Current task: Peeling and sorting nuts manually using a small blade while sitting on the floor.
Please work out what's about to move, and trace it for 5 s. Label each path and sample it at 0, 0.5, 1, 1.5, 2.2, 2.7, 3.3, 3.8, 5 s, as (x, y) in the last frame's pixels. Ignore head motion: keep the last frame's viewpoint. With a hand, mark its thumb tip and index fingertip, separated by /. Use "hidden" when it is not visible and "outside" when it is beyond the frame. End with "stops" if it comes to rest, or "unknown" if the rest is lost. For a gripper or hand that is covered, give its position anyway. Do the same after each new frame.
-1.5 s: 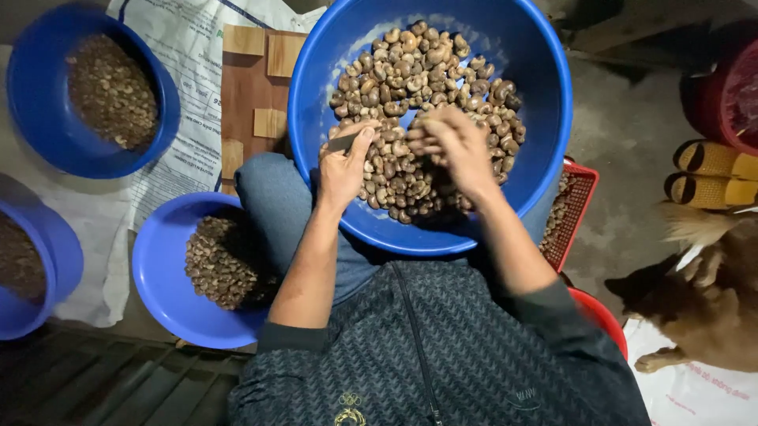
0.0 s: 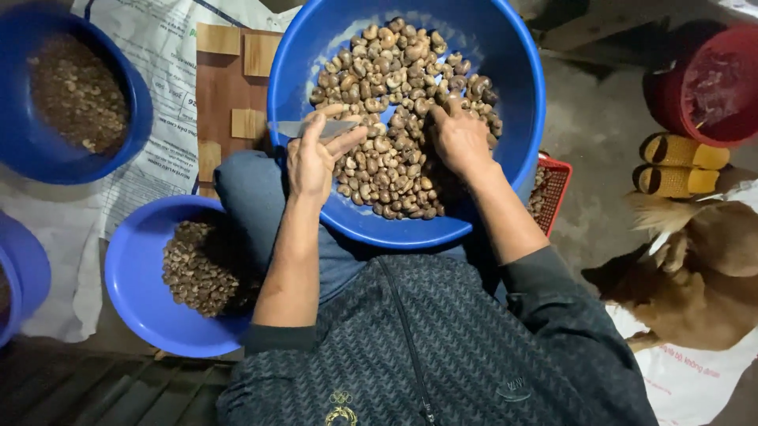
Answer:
small metal blade: (313, 129) (332, 134) (337, 132) (340, 137) (341, 139) (339, 140) (337, 136) (337, 137) (318, 125)
left hand: (319, 114)/(340, 107) (341, 124)/(356, 107) (349, 122)/(362, 106) (359, 123)/(372, 113) (366, 130)/(374, 123) (364, 129)/(373, 121) (359, 126)/(369, 117) (363, 129)/(369, 121) (331, 112)/(349, 113)
right hand: (434, 130)/(433, 111) (381, 125)/(380, 119) (375, 134)/(373, 118) (382, 125)/(382, 107) (377, 138)/(383, 118) (378, 132)/(384, 118) (379, 132)/(383, 118) (377, 132)/(374, 126) (554, 248)/(556, 256)

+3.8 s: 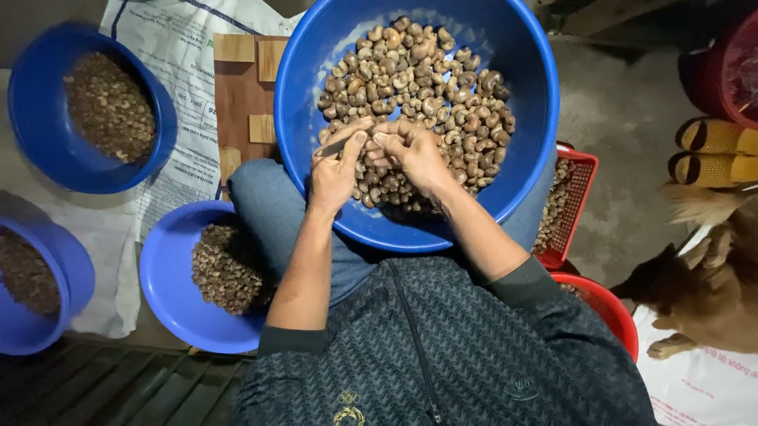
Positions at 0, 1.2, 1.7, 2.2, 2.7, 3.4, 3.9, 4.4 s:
small metal blade: (339, 144) (319, 134) (323, 136) (319, 139) (331, 143) stops
left hand: (364, 135)/(370, 127) (330, 120)/(349, 120) (321, 124)/(343, 117) (330, 130)/(345, 122) (351, 132)/(365, 120) (359, 132)/(371, 123) stops
right hand: (380, 136)/(377, 130) (572, 245)/(576, 253) (619, 218)/(642, 221) (437, 94)/(443, 69) (396, 125)/(397, 116) (383, 141)/(382, 116) (376, 143)/(381, 120) (383, 138)/(386, 123)

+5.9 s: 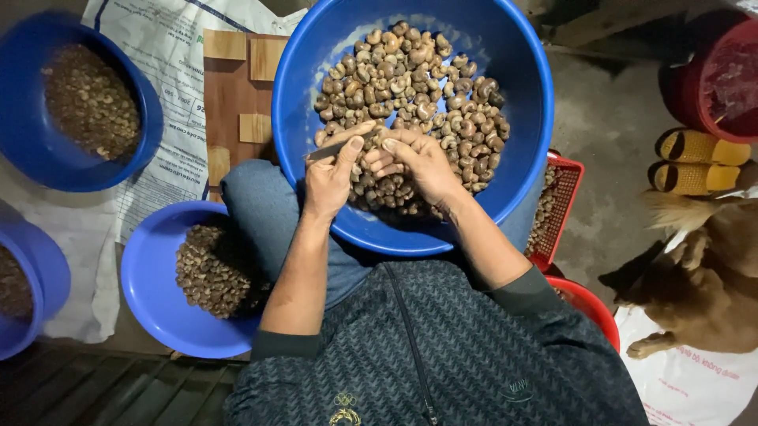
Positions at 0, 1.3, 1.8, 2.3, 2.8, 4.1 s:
small metal blade: (335, 148) (336, 144) (342, 144) (342, 145) (322, 139) (346, 147)
left hand: (359, 141)/(371, 130) (350, 136)/(360, 129) (358, 138)/(368, 131) (353, 136)/(361, 127) (332, 131)/(332, 123) (365, 138)/(374, 128)
right hand: (390, 141)/(378, 140) (558, 249)/(559, 259) (583, 231)/(608, 232) (437, 123)/(443, 113) (436, 126)/(438, 124) (378, 140)/(380, 119)

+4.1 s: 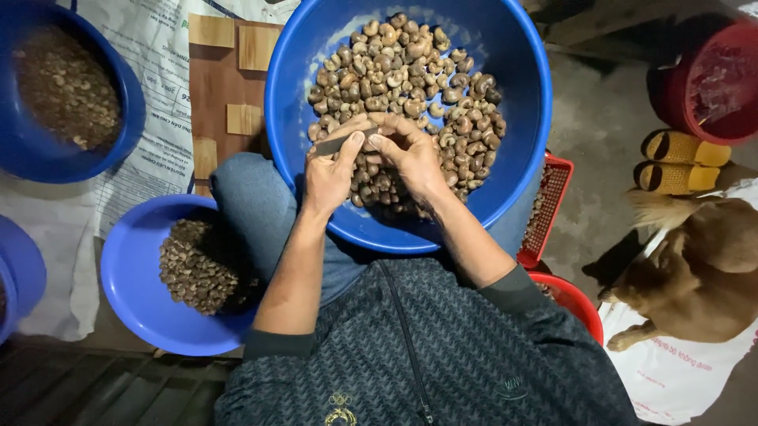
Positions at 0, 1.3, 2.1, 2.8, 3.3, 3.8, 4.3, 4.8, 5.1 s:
cashew nut: (377, 131) (372, 127) (375, 126) (379, 124) (402, 124) hidden hidden hidden hidden
left hand: (360, 134)/(369, 124) (346, 126)/(356, 116) (351, 127)/(359, 120) (361, 133)/(369, 126) (341, 126)/(352, 118) (350, 129)/(360, 121) (352, 132)/(366, 132) (357, 136)/(366, 130) (351, 131)/(368, 129)
right hand: (372, 136)/(375, 115) (375, 138)/(373, 114) (382, 130)/(373, 121) (385, 127)/(375, 121) (411, 121)/(398, 122) (569, 234)/(578, 237) (595, 211)/(603, 206) (454, 126)/(455, 110) (431, 126)/(438, 118)

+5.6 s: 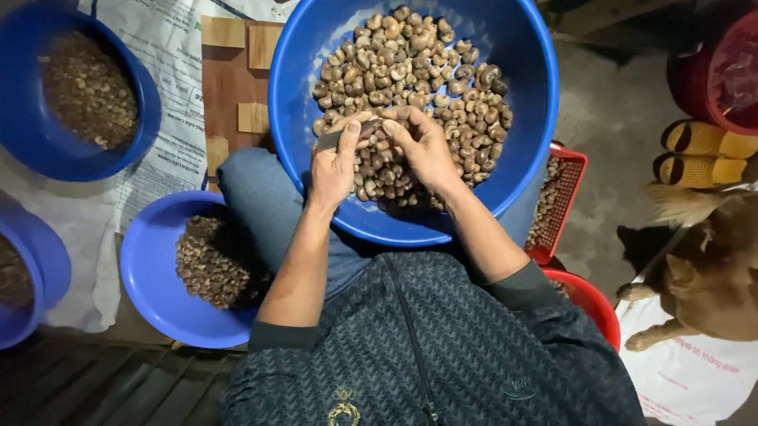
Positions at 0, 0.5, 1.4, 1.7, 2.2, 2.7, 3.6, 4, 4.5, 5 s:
small metal blade: (342, 136) (342, 140) (340, 141) (339, 137) (344, 137) (343, 138) (345, 141) (326, 131) stops
cashew nut: (386, 117) (381, 125) (386, 118) (384, 122) (389, 129) (388, 131) (388, 133) (563, 144) hidden hidden
left hand: (352, 123)/(369, 113) (363, 129)/(374, 120) (363, 130)/(375, 120) (359, 127)/(372, 116) (362, 128)/(376, 123) (364, 128)/(376, 123) (369, 133)/(378, 127) (333, 118)/(354, 121) stops
right hand: (390, 123)/(387, 113) (386, 132)/(385, 114) (394, 127)/(386, 114) (390, 130)/(387, 113) (382, 140)/(388, 115) (381, 143)/(392, 123) (385, 139)/(393, 121) (550, 141)/(569, 138) (561, 295)/(572, 299) (530, 142)/(536, 124)

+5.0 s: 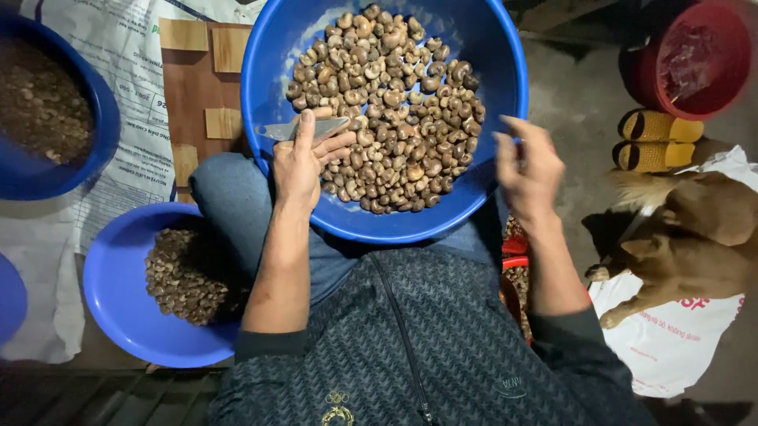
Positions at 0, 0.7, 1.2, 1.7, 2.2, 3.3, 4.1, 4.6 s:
small metal blade: (301, 129) (314, 134) (316, 134) (318, 136) stops
cashew nut: hidden (386, 125) (366, 126) (362, 120) (360, 131) (360, 122) stops
left hand: (306, 111)/(334, 116) (332, 124)/(343, 115) (338, 126)/(350, 117) (342, 127)/(353, 119) (343, 130)/(352, 125) (348, 127)/(357, 120) (345, 125)/(353, 119) (352, 128)/(358, 121)
right hand: (501, 134)/(505, 117) (386, 139)/(387, 126) (362, 136)/(363, 109) (363, 134)/(359, 111) (364, 136)/(351, 128) (368, 132)/(359, 115) (362, 135)/(357, 115) (370, 126)/(359, 124)

